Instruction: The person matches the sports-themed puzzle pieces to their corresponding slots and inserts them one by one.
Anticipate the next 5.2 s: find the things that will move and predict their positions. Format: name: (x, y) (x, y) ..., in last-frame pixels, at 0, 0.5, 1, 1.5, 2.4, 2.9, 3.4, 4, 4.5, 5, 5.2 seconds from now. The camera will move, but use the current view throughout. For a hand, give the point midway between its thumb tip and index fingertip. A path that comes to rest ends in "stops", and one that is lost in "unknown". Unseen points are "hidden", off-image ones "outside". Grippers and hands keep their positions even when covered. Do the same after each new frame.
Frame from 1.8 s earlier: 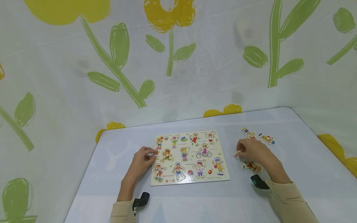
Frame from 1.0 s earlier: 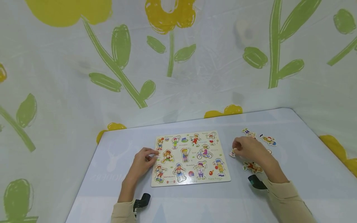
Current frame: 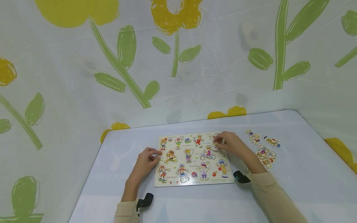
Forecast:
pink-and-green child puzzle piece: (215, 146) (201, 144) (189, 145) (179, 145) stops
right hand: (214, 145) (199, 143) (186, 144) (177, 144) (176, 144) (176, 144) (178, 145) (191, 145) (207, 143) (221, 139) (228, 138)

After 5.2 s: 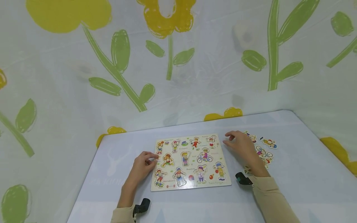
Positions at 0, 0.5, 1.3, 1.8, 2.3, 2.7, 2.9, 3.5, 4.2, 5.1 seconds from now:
purple baseball player puzzle piece: (251, 138) (250, 137) (249, 135) (248, 137) (246, 138) (246, 137) (245, 137) (240, 140) (229, 144) (215, 158)
right hand: (225, 139) (238, 136) (248, 136) (248, 137) (246, 138) (246, 138) (246, 138) (239, 139) (228, 144) (213, 157)

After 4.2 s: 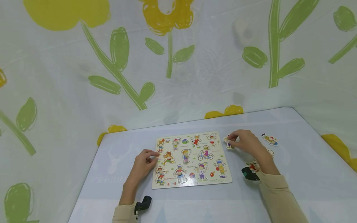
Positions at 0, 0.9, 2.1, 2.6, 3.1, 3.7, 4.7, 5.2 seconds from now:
purple baseball player puzzle piece: (229, 142) (216, 156) (202, 173) stops
right hand: (229, 142) (214, 155) (199, 174) (199, 174) (200, 174) (205, 170) (232, 161) (249, 168)

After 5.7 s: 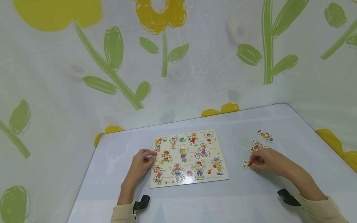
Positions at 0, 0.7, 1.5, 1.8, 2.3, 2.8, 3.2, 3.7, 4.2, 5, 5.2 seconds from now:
red soccer player puzzle piece: (250, 165) (249, 167) (247, 166) (241, 163) (226, 155) (214, 149) (204, 145) (195, 142) (193, 141) stops
right hand: (251, 168) (250, 166) (248, 165) (242, 162) (225, 155) (213, 149) (202, 144) (194, 142) (191, 140) stops

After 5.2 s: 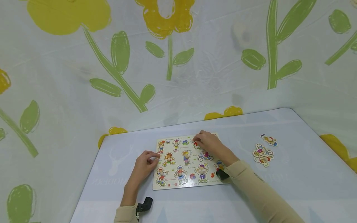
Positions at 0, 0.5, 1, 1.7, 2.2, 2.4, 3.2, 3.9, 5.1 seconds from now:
right hand: (193, 143) (197, 143) (209, 144) (226, 145) (235, 146) (239, 146) (256, 148) (260, 152) (258, 151)

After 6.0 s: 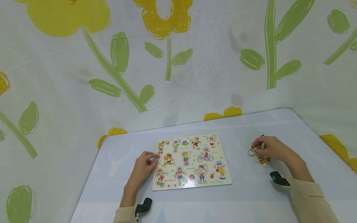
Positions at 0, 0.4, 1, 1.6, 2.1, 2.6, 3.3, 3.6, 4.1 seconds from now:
bicycle rider puzzle piece: (256, 150) (249, 151) (236, 152) (231, 152) (218, 155) (208, 155) stops
right hand: (254, 151) (247, 152) (235, 153) (229, 154) (216, 156) (206, 158) stops

